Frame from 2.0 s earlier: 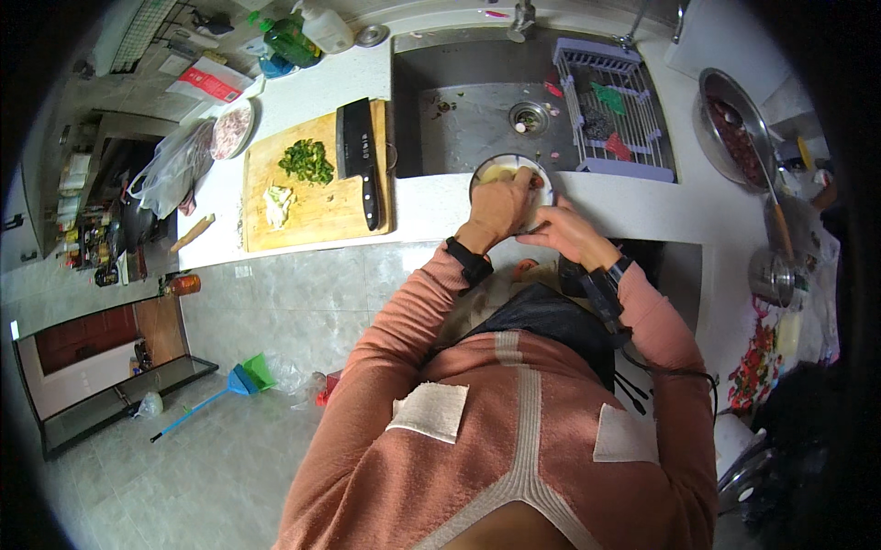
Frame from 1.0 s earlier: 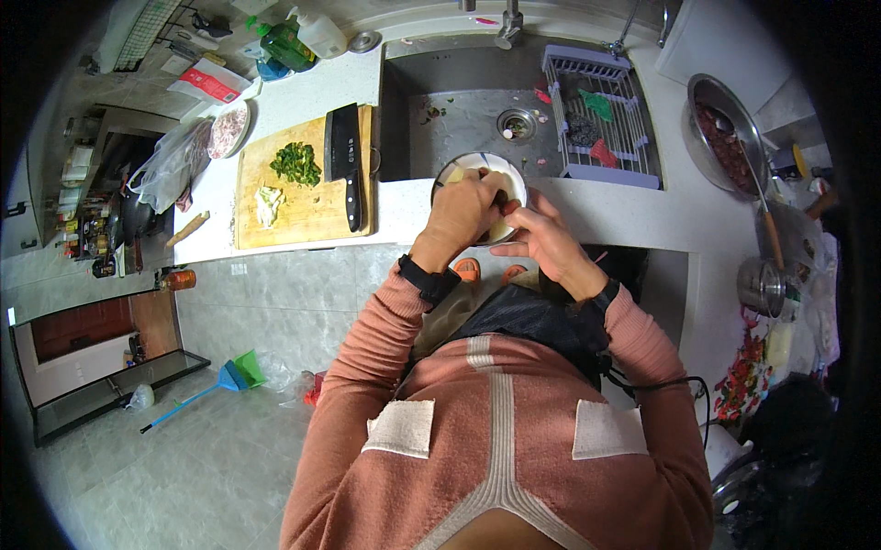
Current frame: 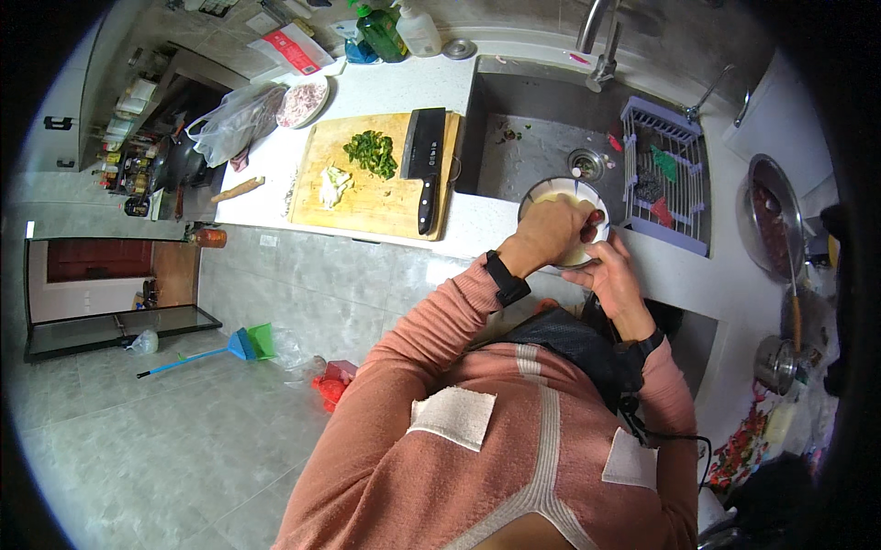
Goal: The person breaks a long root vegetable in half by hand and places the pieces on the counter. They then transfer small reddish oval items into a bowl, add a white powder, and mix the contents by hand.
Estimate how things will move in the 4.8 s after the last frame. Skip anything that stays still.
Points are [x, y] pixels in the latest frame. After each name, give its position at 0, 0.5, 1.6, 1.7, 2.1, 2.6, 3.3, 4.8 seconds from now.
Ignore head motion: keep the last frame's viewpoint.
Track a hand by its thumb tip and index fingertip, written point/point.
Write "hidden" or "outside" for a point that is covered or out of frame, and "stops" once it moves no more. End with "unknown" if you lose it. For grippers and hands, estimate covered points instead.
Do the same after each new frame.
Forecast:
white bowl with blue-striped rim: [563, 220] [560, 201] [564, 203] [562, 203] [565, 202] [552, 196] [558, 196] [569, 131]
bunch of red dates: [591, 224] [579, 211] [581, 221] [580, 220] [571, 216] [571, 217] [569, 219] [568, 135]
left hand: [583, 232]/[582, 216] [574, 212]/[576, 193] [575, 228]/[592, 209] [577, 223]/[588, 210] [580, 199]/[591, 195] [568, 217]/[572, 196] [562, 221]/[584, 204] [542, 135]/[539, 109]
right hand: [592, 243]/[585, 224] [586, 226]/[580, 206] [588, 228]/[585, 209] [587, 229]/[583, 212] [589, 225]/[586, 207] [577, 222]/[572, 205] [584, 223]/[580, 206] [614, 128]/[603, 125]

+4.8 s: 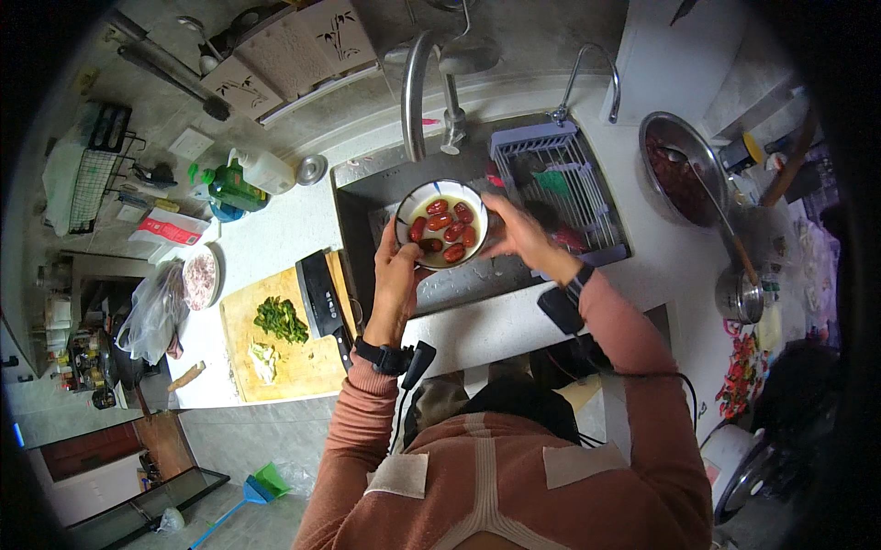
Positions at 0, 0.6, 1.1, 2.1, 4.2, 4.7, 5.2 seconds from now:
white bowl with blue-striped rim: [442, 224] [422, 205] [420, 205] [455, 251] [502, 327] [503, 328] [507, 332]
bunch of red dates: [443, 230] [422, 211] [423, 214] [458, 259] [520, 327] stops
left hand: [417, 248]/[405, 213] [403, 234]/[391, 201] [404, 234]/[391, 200] [422, 263]/[408, 228] [513, 334]/[522, 308] [510, 324]/[501, 317] [520, 336]/[526, 316]
right hand: [484, 200]/[474, 192] [472, 150]/[468, 144] [463, 152]/[461, 144] [495, 256]/[485, 225] [530, 333]/[525, 303] [535, 333]/[528, 312] [545, 334]/[533, 322]

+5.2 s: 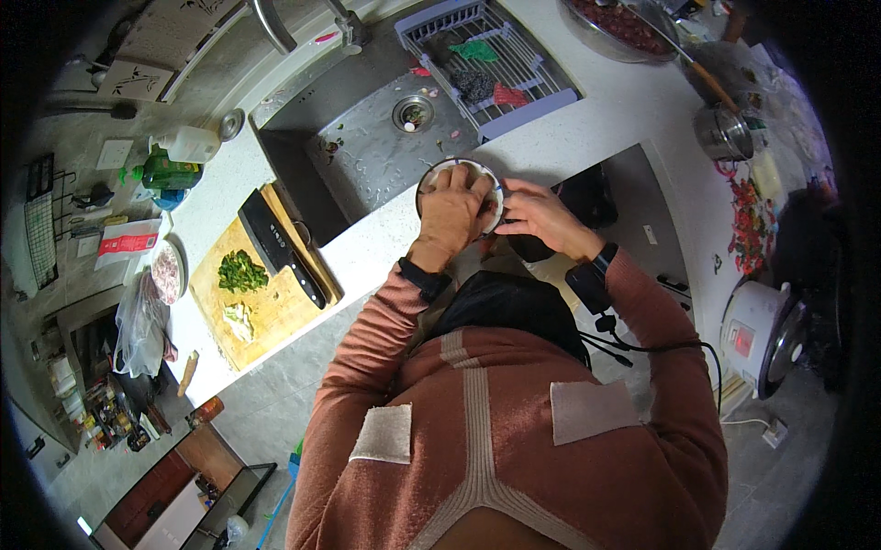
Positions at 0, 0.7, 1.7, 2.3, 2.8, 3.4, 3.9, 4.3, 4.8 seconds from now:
bunch of red dates: [482, 203] [481, 211] [471, 198] [470, 200] [463, 204] [474, 204] [472, 200] [459, 209] [468, 201]
left hand: [483, 206]/[483, 184] [476, 194]/[468, 175] [459, 195]/[457, 178] [442, 193]/[451, 166] [442, 192]/[437, 184] [468, 194]/[458, 180] [467, 182]/[466, 178] [446, 205]/[450, 185] [455, 192]/[454, 178]
right hand: [507, 195]/[492, 188] [574, 217]/[562, 216] [600, 216]/[588, 214] [602, 217]/[590, 216] [600, 216]/[588, 216] [601, 220]/[589, 219] [606, 224]/[594, 223] stops

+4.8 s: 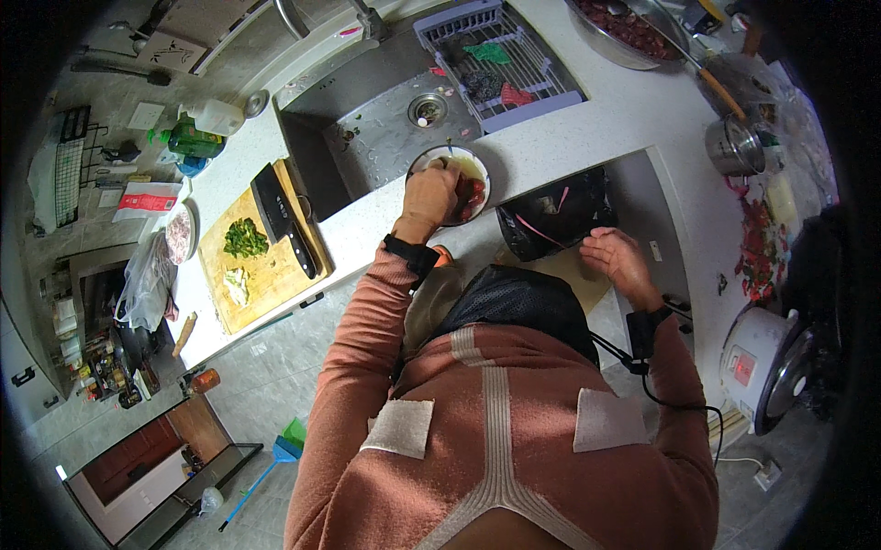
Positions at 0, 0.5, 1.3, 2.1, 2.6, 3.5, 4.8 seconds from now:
bunch of red dates: [465, 192] [467, 192] [447, 194] [473, 195] [470, 185] [473, 181] [456, 191]
left hand: [453, 183]/[454, 170] [468, 191]/[473, 174] [427, 162]/[430, 150] [467, 195]/[468, 176] [473, 171]/[455, 166] [463, 175]/[464, 167] [432, 178]/[433, 162]
right hand: [605, 231]/[594, 231] [605, 235]/[594, 233] [613, 233]/[604, 231] [608, 231]/[600, 229] [608, 232]/[600, 230] [609, 232]/[599, 229] [595, 213]/[594, 231]

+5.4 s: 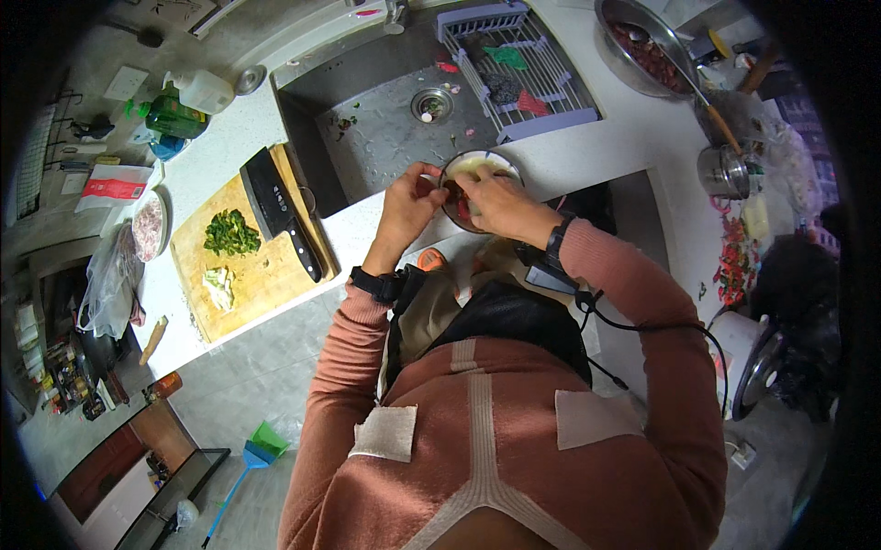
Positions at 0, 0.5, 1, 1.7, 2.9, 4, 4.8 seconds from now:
bunch of red dates: [464, 206] [470, 198] [497, 191] [474, 198] [480, 201] [479, 194] [477, 195]
left hand: [438, 191]/[437, 179] [448, 194]/[452, 170] [489, 197]/[488, 175] [468, 204]/[462, 173] [470, 207]/[470, 181] [463, 207]/[461, 186] [460, 203]/[459, 183]
right hand: [475, 208]/[461, 182] [490, 183]/[478, 168] [511, 173]/[517, 183] [489, 198]/[488, 188] [498, 187]/[485, 181] [535, 182]/[527, 174] [555, 192]/[548, 182]

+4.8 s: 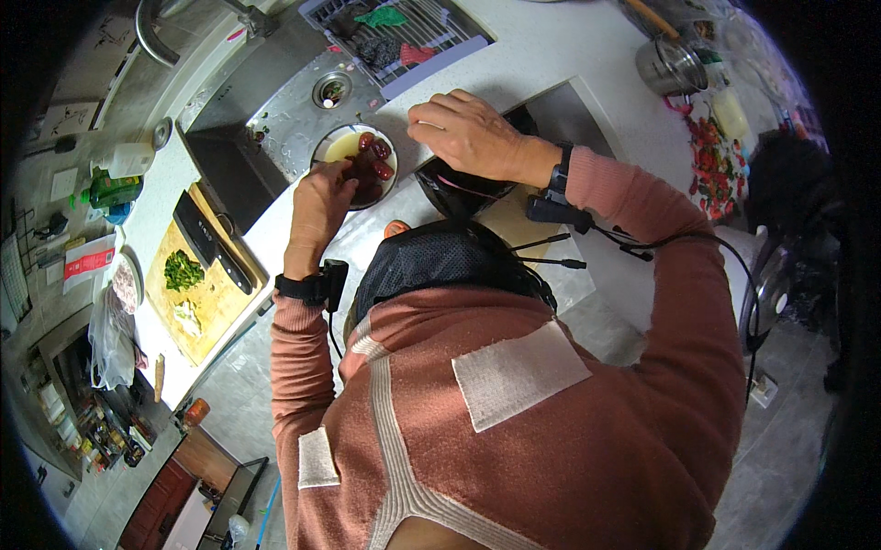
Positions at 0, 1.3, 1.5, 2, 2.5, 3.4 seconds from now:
left hand: [351, 182]/[346, 163] [352, 164]/[353, 146] [350, 164]/[351, 149] [354, 159]/[352, 147] [353, 160]/[353, 147] [345, 152]/[347, 135]
right hand: [431, 140]/[418, 132] [412, 258]/[423, 251] [466, 266]/[470, 258] [517, 275]/[515, 273] [480, 272]/[476, 260] [538, 283]/[540, 280]

